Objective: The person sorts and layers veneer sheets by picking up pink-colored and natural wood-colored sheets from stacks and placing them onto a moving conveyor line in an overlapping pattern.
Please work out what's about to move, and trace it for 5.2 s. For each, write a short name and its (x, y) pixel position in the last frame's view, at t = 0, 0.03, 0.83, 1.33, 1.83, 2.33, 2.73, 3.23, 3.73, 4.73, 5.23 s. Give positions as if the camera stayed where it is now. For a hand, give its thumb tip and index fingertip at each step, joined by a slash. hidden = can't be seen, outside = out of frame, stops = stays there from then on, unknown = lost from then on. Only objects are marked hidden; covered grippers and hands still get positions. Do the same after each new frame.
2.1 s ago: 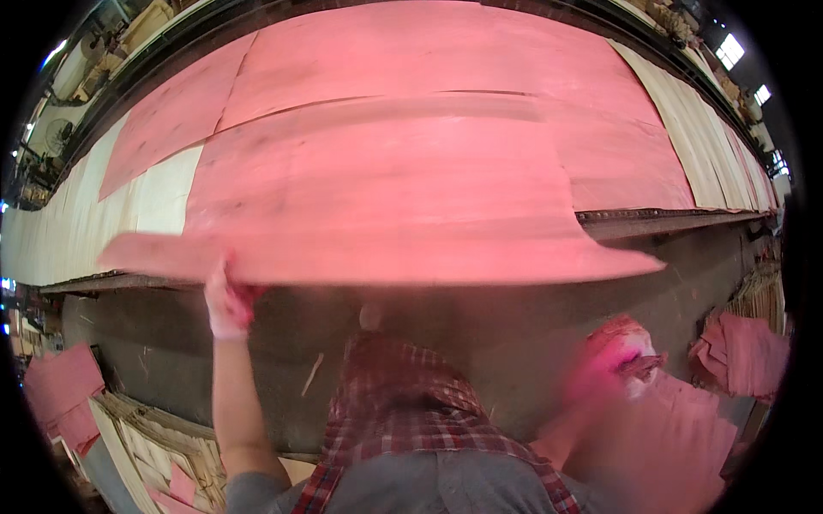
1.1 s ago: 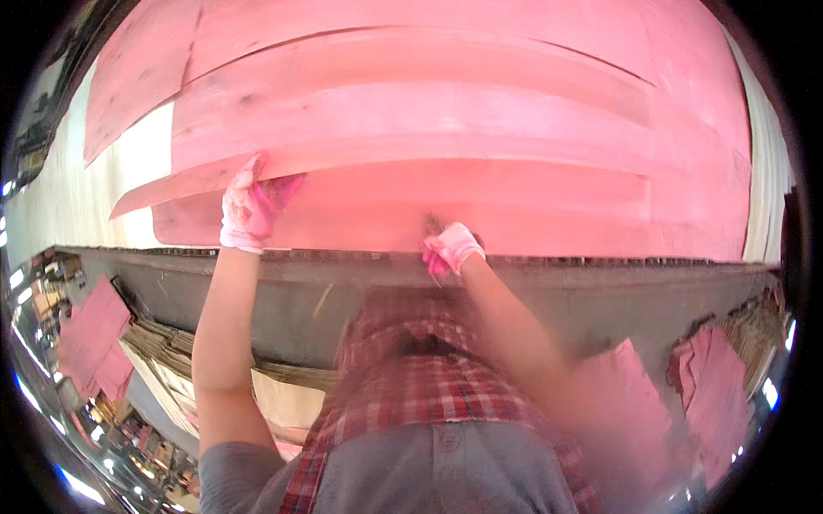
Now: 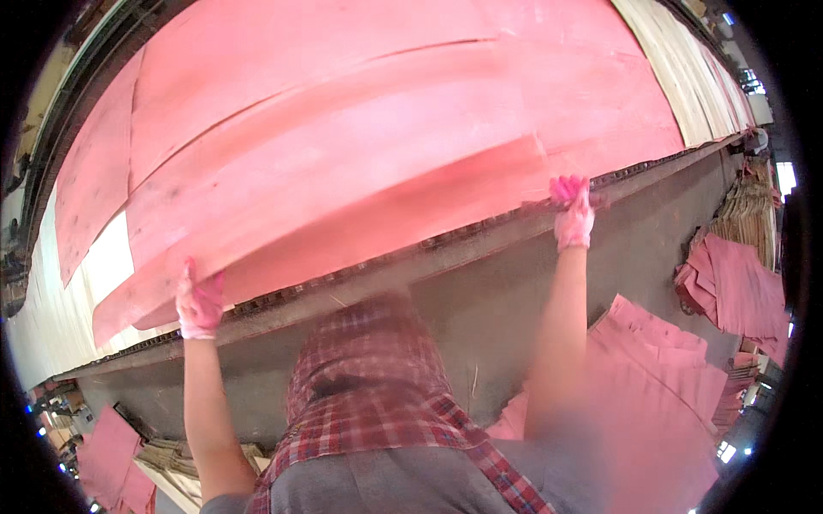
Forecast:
large pink veneer sheet: (328, 206) (330, 209) (296, 340) (309, 410) (259, 452) (167, 462) (96, 372) (102, 335) (104, 333) (113, 297) (111, 301)
dark veneer knife: (559, 203) (546, 207) hidden hidden hidden (188, 455) (90, 352) (110, 361) (129, 369) (144, 328) (170, 334)
left hand: (184, 274)/(190, 256) (186, 280)/(192, 261) (230, 384)/(236, 378) (285, 442)/(288, 436) (241, 474)/(241, 467) (150, 483)/(150, 473) (61, 388)/(61, 380) (104, 366)/(109, 364) (99, 362)/(104, 356) (106, 343)/(108, 341) (92, 345)/(95, 340)
right hand: (580, 183)/(567, 176) (580, 187)/(565, 181) (467, 381)/(466, 372) (490, 414)/(487, 407) (375, 401)/(379, 394) (179, 453)/(183, 443) (76, 343)/(76, 332) (155, 363)/(160, 364) (121, 357)/(125, 353) (140, 324)/(143, 323) (166, 317)/(172, 312)

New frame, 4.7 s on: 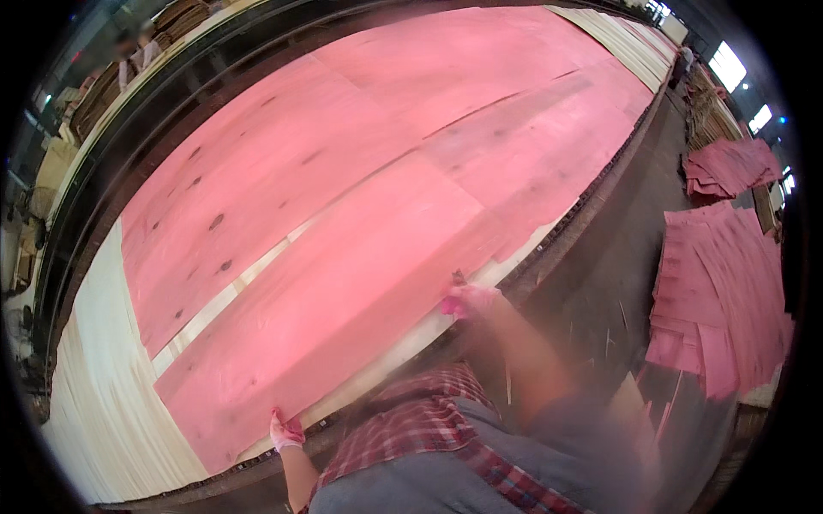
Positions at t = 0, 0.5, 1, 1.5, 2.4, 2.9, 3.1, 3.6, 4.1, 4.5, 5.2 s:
large pink veneer sheet: (334, 302) (353, 294) (342, 295) (343, 293) (291, 319) (283, 324) (279, 320) (322, 299) (235, 358) stops
dark veneer knife: (458, 293) (501, 280) (483, 286) (481, 279) (476, 266) (469, 258) hidden hidden hidden (411, 379) (211, 440)
left hand: (271, 412)/(274, 408) (249, 416)/(255, 407) (253, 414)/(258, 408) (264, 415)/(268, 410) (273, 398)/(273, 394) (267, 394)/(270, 392) (264, 389)/(267, 387) (266, 400)/(271, 398) (260, 416)/(292, 421) (312, 458)/(314, 459) (220, 458)/(209, 460)
right hand: (451, 288)/(447, 292) (511, 247)/(502, 252) (501, 256)/(501, 254) (514, 257)/(508, 257) (469, 269)/(469, 271) (464, 270)/(461, 272) (459, 271)/(457, 274) (455, 280)/(453, 286) (467, 285)/(453, 298) (398, 364)/(401, 378) (208, 445)/(220, 442)

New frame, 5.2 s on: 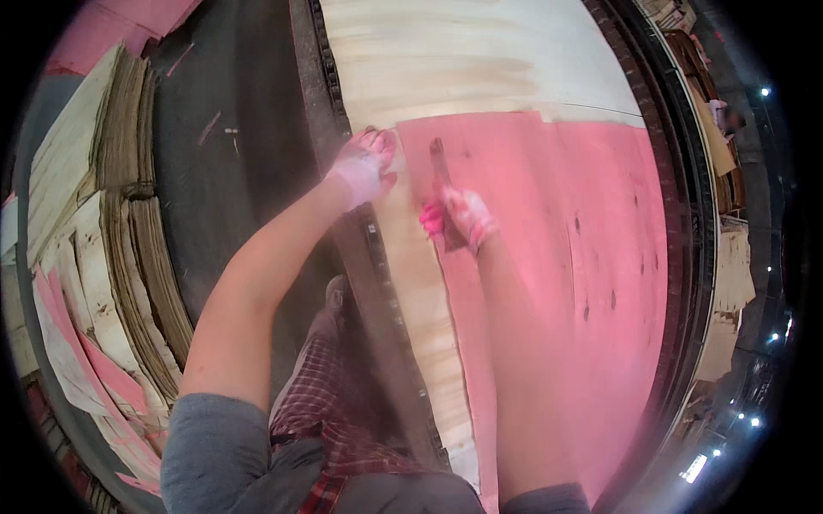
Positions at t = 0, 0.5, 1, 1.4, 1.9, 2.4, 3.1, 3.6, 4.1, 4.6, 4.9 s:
dark veneer knife: (444, 193) (431, 165) (422, 153) (423, 171) (437, 242) (472, 375) (378, 382) (414, 269) (434, 248) (441, 273) (431, 243)
left hand: (398, 176)/(393, 140) (397, 156)/(400, 140) (397, 154)/(399, 140) (389, 156)/(393, 140) (394, 151)/(395, 134) (406, 99)/(403, 101) (289, 356)/(305, 337) (381, 164)/(443, 147) (416, 163)/(429, 161) (422, 156)/(457, 159) (409, 177)/(435, 179)
right hand: (437, 183)/(432, 201) (426, 155)/(423, 171) (422, 147)/(428, 166) (419, 178)/(424, 200) (434, 255)/(438, 279) (452, 368)/(451, 356) (394, 376)/(385, 341) (444, 311)/(443, 287) (459, 305)/(460, 279) (483, 318)/(475, 290) (461, 293)/(456, 265)

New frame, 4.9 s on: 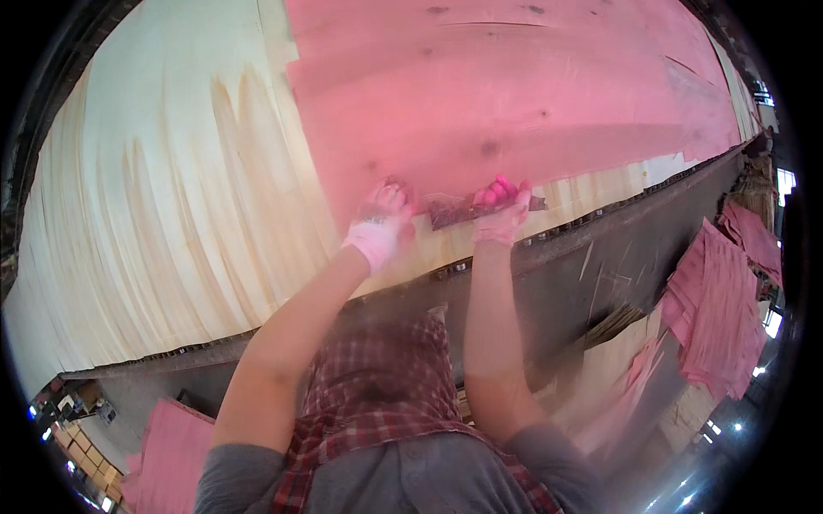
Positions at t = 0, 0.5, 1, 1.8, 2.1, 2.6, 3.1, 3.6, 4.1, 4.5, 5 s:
dark veneer knife: (484, 209) (476, 217) (513, 244) (692, 307) (707, 265) (711, 183) (692, 162) (701, 150) (700, 144) (695, 116) (671, 210)
short pink veneer sliver: (431, 202) (431, 208) (387, 209) (698, 273) (717, 244) (703, 161) (690, 149) (692, 145) hidden hidden hidden
left hand: (416, 233)/(412, 199) (413, 225)/(415, 191) (394, 226)/(388, 206) (690, 274)/(703, 274) (718, 254)/(730, 242) (687, 186)/(685, 172) (695, 169)/(693, 147) (691, 169)/(688, 147) (676, 144)/(678, 135) (699, 209)/(696, 203) (657, 326)/(658, 308)
right hand: (537, 189)/(506, 184) (529, 201)/(498, 192) (545, 225)/(518, 199) (704, 290)/(692, 284) (717, 252)/(711, 247) (715, 168)/(709, 165) (689, 146)/(686, 145) (700, 145)/(695, 147) (699, 135)/(693, 130) (691, 101)/(686, 101) (669, 211)/(660, 215)

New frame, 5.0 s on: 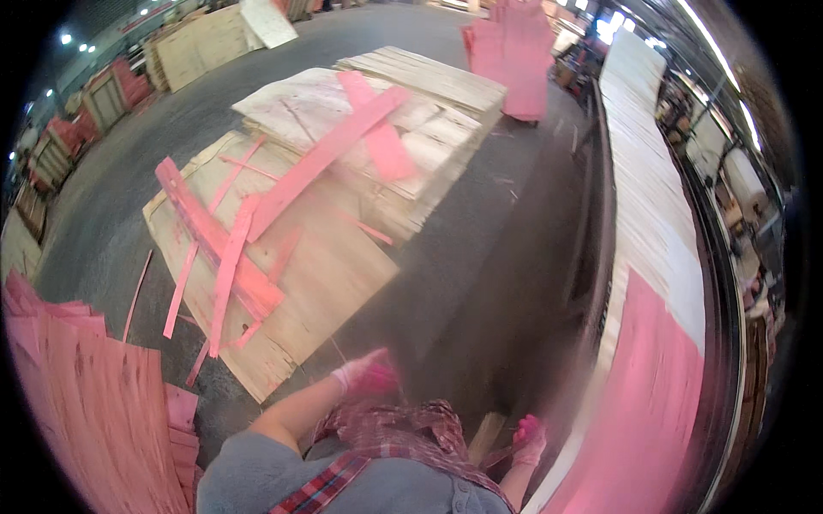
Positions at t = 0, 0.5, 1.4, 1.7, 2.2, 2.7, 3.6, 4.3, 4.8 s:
dark veneer knife: (508, 452) (458, 280) (278, 235) (305, 210) (374, 358) outside outside outside outside
wide pink veneer strip: (321, 157) (321, 157) (307, 167) (310, 154) (411, 172) (501, 361) (535, 439) (544, 422) (546, 406)
tapered pink veneer strip: (230, 270) (230, 270) (230, 270) (229, 218) (191, 221) hidden hidden hidden hidden
left hand: (385, 349)/(395, 373) (332, 295)/(325, 319) (260, 300)/(272, 295) (261, 267)/(277, 264) (282, 209)/(302, 226) (490, 266)/(502, 285) (559, 363)/(554, 371) (560, 381)/(557, 373) (547, 374)/(541, 377)
right hand: (547, 423)/(532, 420) (446, 248)/(440, 260) (271, 221)/(272, 224) (296, 204)/(297, 207) (436, 221)/(444, 223) outside outside outside outside

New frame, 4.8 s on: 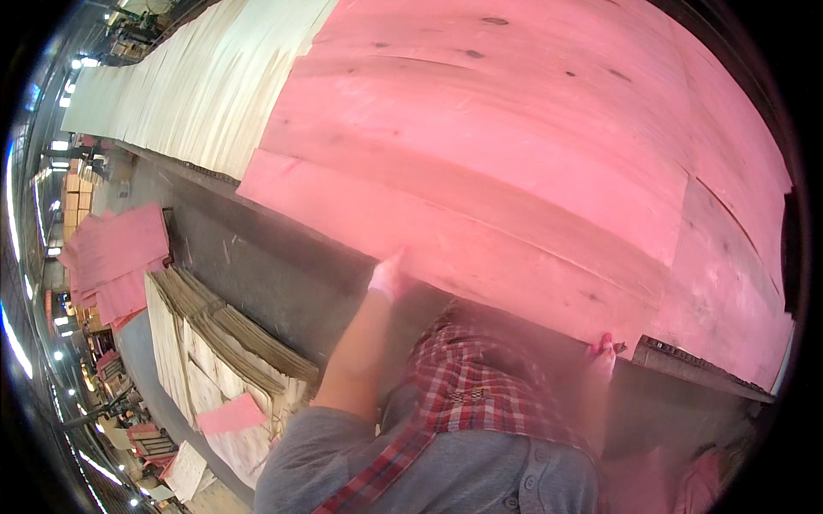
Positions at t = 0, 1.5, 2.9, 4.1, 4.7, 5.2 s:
dark veneer knife: (610, 350) (610, 328) (588, 371) (559, 404) hidden hidden
wide pink veneer strip: (444, 251) (507, 256) (513, 275) (445, 247) stops
long thin pink veneer offcut: hidden hidden hidden (484, 307) (401, 322) (494, 456)
left hand: (400, 249)/(408, 247) (516, 296)/(517, 276) (541, 279)/(532, 267) (557, 204)/(556, 213) (380, 213)/(368, 196) (388, 203)/(387, 182)
right hand: (608, 339)/(608, 336) (611, 307)/(608, 310) (620, 348)/(614, 346) (591, 388)/(586, 388) (531, 433)/(529, 428) outside/(497, 511)

